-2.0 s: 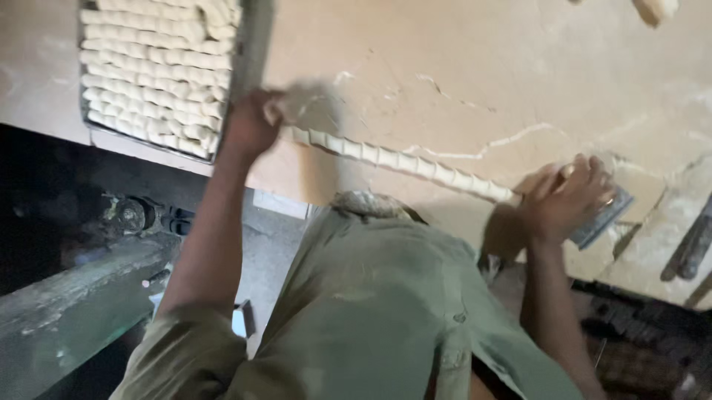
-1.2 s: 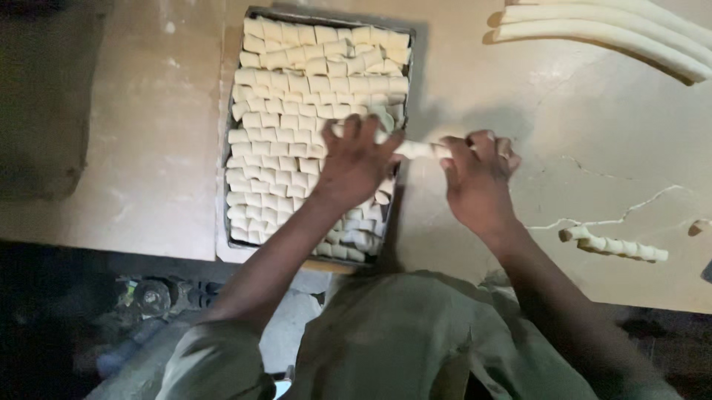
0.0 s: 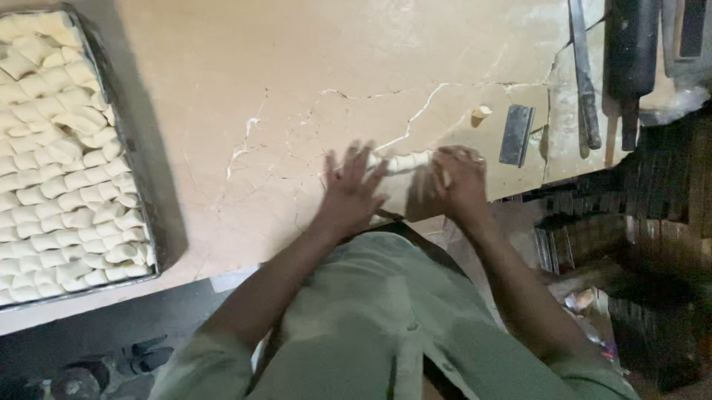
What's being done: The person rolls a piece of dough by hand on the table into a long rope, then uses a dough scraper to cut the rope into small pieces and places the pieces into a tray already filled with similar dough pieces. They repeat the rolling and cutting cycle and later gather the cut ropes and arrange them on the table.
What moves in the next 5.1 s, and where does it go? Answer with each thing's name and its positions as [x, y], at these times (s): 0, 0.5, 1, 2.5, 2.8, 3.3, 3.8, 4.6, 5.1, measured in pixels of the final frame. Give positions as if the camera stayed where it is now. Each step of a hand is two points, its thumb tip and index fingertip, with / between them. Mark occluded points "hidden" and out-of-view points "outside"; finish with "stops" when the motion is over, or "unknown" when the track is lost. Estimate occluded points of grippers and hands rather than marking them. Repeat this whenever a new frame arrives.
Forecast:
long dough rope: outside outside outside [339, 155] [326, 129] [350, 176] [356, 183] [344, 167] [340, 154]
short strip of cut dough: [406, 162] [302, 163] hidden hidden hidden hidden hidden hidden hidden
left hand: [387, 195]/[387, 156] [312, 170]/[303, 145] [17, 158]/outside [363, 156]/[353, 123] [322, 97]/[304, 57] [346, 197]/[336, 160] [306, 223]/[301, 186] [260, 196]/[235, 169] [353, 140]/[332, 109]
right hand: [433, 175]/[432, 158] [331, 166]/[319, 149] [144, 77]/[126, 64] [377, 136]/[385, 98] [376, 71]/[380, 43] [346, 192]/[350, 161] [401, 193]/[406, 163] [414, 160]/[419, 120] [405, 123]/[432, 81]

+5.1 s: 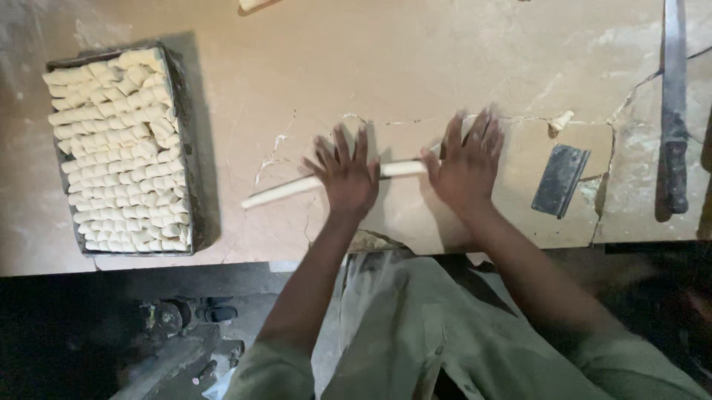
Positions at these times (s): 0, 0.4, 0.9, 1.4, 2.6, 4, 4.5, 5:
metal dough scraper: [560, 180] [560, 180] [567, 169] [355, 213] [324, 189] [414, 189] [448, 186] [489, 182]
long dough rope: [373, 172] [373, 177] [372, 204] [362, 191] [364, 193] [367, 190] [365, 191] [361, 191]
left hand: [377, 163]/[360, 131] [336, 181]/[317, 155] [372, 222]/[370, 194] [262, 208]/[257, 192] [308, 205]/[308, 190] [395, 203]/[396, 175] [429, 202]/[428, 175] [457, 198]/[457, 174]
right hand: [426, 153]/[460, 113] [440, 177]/[457, 136] [547, 179]/[587, 184] [369, 235]/[376, 205] [340, 209]/[343, 185] [428, 209]/[436, 182] [462, 209]/[471, 181] [491, 202]/[503, 177]

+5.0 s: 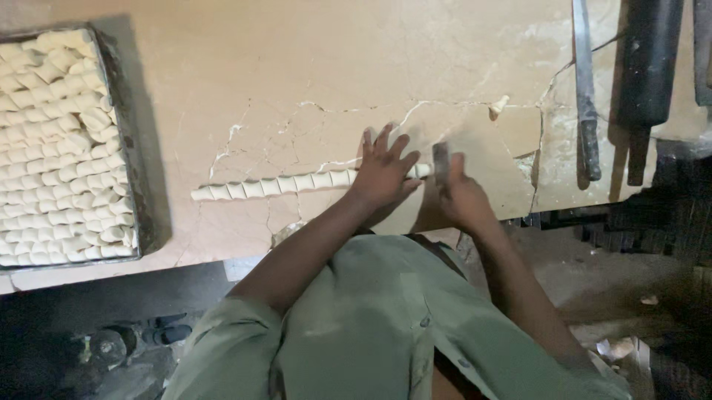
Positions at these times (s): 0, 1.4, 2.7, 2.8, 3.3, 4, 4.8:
metal dough scraper: [441, 164] [484, 168] [484, 168] [484, 168] [484, 168] [484, 168] [491, 156]
long dough rope: hidden hidden hidden hidden hidden outside [304, 83]
short strip of cut dough: hidden hidden [395, 173] [395, 173] [362, 171] hidden hidden
left hand: [413, 182]/[412, 159] [266, 195]/[261, 169] [196, 161]/[175, 124] [282, 172]/[271, 132] [363, 187]/[361, 158] [69, 175]/[46, 143] [265, 45]/outside
right hand: [444, 184]/[453, 160] [288, 192]/[280, 166] [246, 207]/[233, 178] [304, 220]/[300, 200] [389, 183]/[378, 164] [191, 63]/[185, 36] [439, 154]/[481, 134]

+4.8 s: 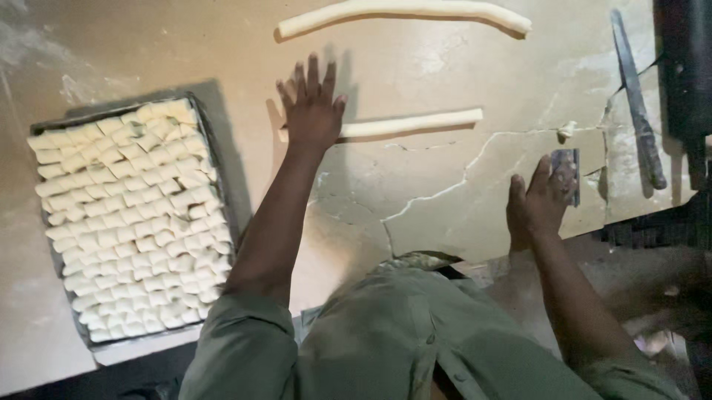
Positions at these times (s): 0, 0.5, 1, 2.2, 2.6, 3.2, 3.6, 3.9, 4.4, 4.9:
long dough rope: [380, 127] [397, 232] [381, 203] [412, 240] [397, 177] [397, 197] [410, 208] [415, 233] [395, 176] [417, 217]
left hand: [345, 95]/[331, 57] [425, 264]/[419, 232] [395, 186]/[381, 154] [381, 283]/[372, 249] [328, 171]/[322, 137] [311, 202]/[297, 177] [320, 253]/[302, 227] [402, 270]/[378, 244] [370, 162]/[358, 129] [334, 244]/[332, 215]
right hand: [514, 179]/[550, 157] [444, 250]/[445, 218] [433, 170]/[433, 139] [399, 271]/[399, 240] [405, 139]/[420, 115] [463, 160]/[476, 133] [473, 212]/[478, 178] [475, 253]/[484, 218] [471, 147]/[476, 118] [492, 208]/[504, 178]

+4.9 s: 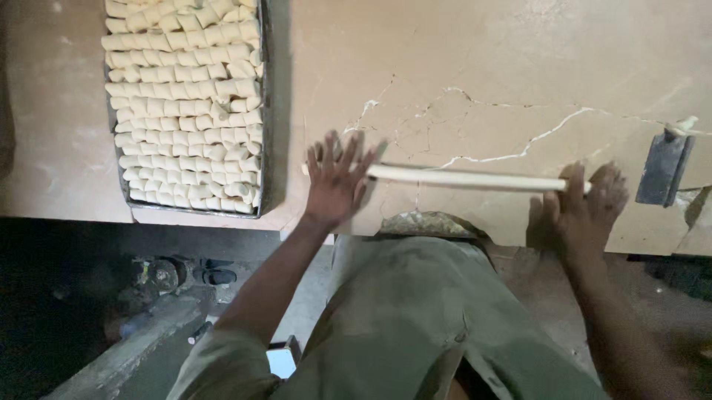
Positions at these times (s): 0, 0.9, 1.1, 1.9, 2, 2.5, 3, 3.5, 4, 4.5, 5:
metal dough scraper: [664, 169] [661, 160] [677, 144] [330, 168] [343, 169] [386, 178] [425, 181] [468, 185] [509, 189] [547, 197] [582, 200]
long dough rope: [462, 179] [444, 190] [450, 178] [434, 184] [433, 184] [443, 184] [454, 185] [451, 184] [450, 183] [447, 182] [442, 182]
left hand: [365, 181]/[372, 150] [408, 220]/[406, 187] [410, 184]/[414, 159] [323, 178]/[323, 162] [331, 182]/[331, 164] [359, 183]/[362, 157] [388, 184]/[391, 157] [421, 191]/[426, 163] [458, 198]/[463, 167] [493, 203]/[502, 175] [525, 205]/[531, 179]
right hand: [550, 195]/[578, 166] [620, 177]/[671, 175] [656, 152]/[687, 154] [347, 188]/[351, 157] [359, 194]/[364, 161] [392, 194]/[403, 164] [424, 197]/[437, 166] [460, 203]/[476, 174] [496, 211]/[510, 174] [531, 217]/[552, 187] [557, 220]/[583, 195]

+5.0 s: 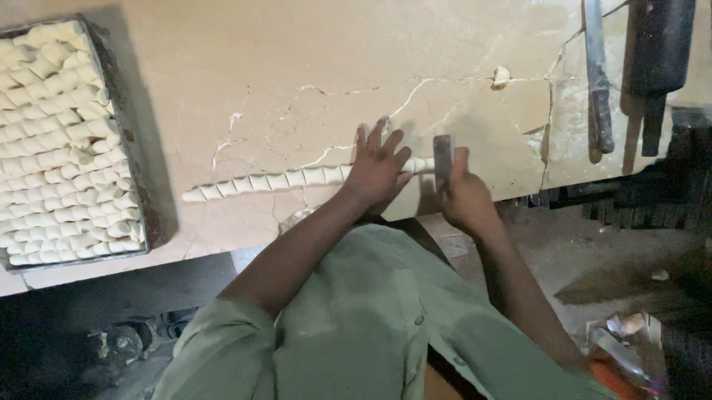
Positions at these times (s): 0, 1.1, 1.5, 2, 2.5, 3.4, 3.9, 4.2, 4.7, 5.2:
metal dough scraper: [443, 162] [496, 150] [501, 144] stops
long dough rope: [325, 176] [329, 177] [363, 180] [363, 180] [363, 180] [331, 175] [322, 171] [117, 168] [56, 142] hidden
small dough scrap: [501, 77] [501, 77] [501, 77] [499, 79] [544, 11] [453, 16] [370, 39] stops
left hand: [409, 180]/[408, 155] [454, 177]/[454, 156] [496, 134]/[509, 114] [494, 85]/[500, 73] [498, 46]/[510, 7] [187, 178]/[167, 157] [258, 177]/[257, 150] [127, 189]/[111, 158] [119, 174]/[80, 140] [218, 159]/[184, 128]
right hand: [439, 186]/[452, 158] [487, 161]/[501, 147] [505, 139]/[504, 133] [508, 94]/[510, 84] [547, 18]/[542, 16] [429, 63]/[458, 21] [297, 177]/[293, 156] [165, 178]/[150, 157] [189, 187]/[193, 146] [333, 191]/[331, 170]

